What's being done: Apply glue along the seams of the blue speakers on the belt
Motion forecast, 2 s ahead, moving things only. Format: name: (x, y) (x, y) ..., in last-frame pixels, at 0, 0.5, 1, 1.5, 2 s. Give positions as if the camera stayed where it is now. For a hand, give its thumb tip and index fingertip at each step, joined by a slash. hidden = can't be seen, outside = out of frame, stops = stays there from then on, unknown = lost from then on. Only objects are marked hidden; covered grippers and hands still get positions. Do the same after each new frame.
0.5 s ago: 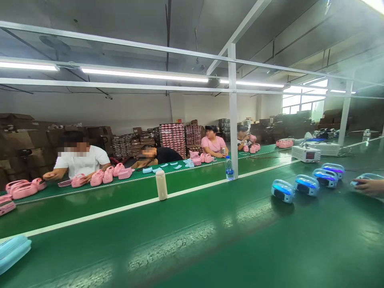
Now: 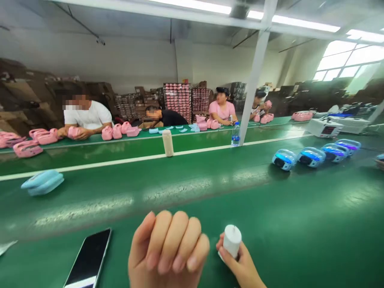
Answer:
white glue tube: (231, 242) (236, 244) (236, 243) (271, 246) (281, 284)
left hand: (161, 218)/(154, 277) (166, 210)/(161, 257) (178, 215)/(170, 267) (183, 214)/(177, 260) (189, 210)/(184, 255)
right hand: (222, 250)/(221, 244) (224, 250)/(224, 243) (224, 251)/(225, 247) (259, 255)/(241, 232) (230, 279)/outside

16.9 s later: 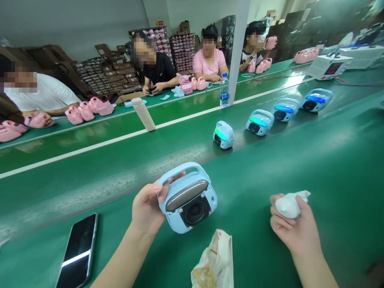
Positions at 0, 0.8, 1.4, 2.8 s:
light blue speaker with handle: (188, 199) (161, 141) stops
light blue speaker with handle: (223, 135) (223, 135) (213, 141) hidden
right hand: (294, 197)/(286, 197) (291, 197)/(281, 202) (289, 195)/(274, 198) unknown

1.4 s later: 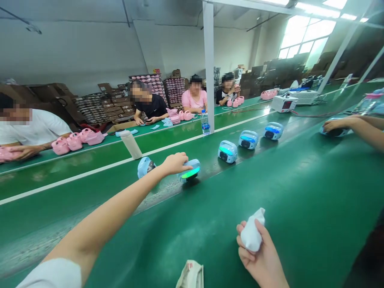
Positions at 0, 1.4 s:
white glue tube: (253, 231) outside
light blue speaker with handle: (190, 170) outside
left hand: (193, 167)/(188, 166) (122, 243)/(151, 262)

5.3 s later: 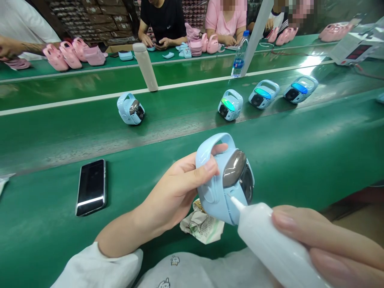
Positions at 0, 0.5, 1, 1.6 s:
light blue speaker with handle: (225, 180) (224, 174) (176, 105) (171, 93)
left hand: (218, 162)/(228, 154) (217, 162)/(226, 149) (181, 97)/(178, 96) (198, 100)/(193, 86)

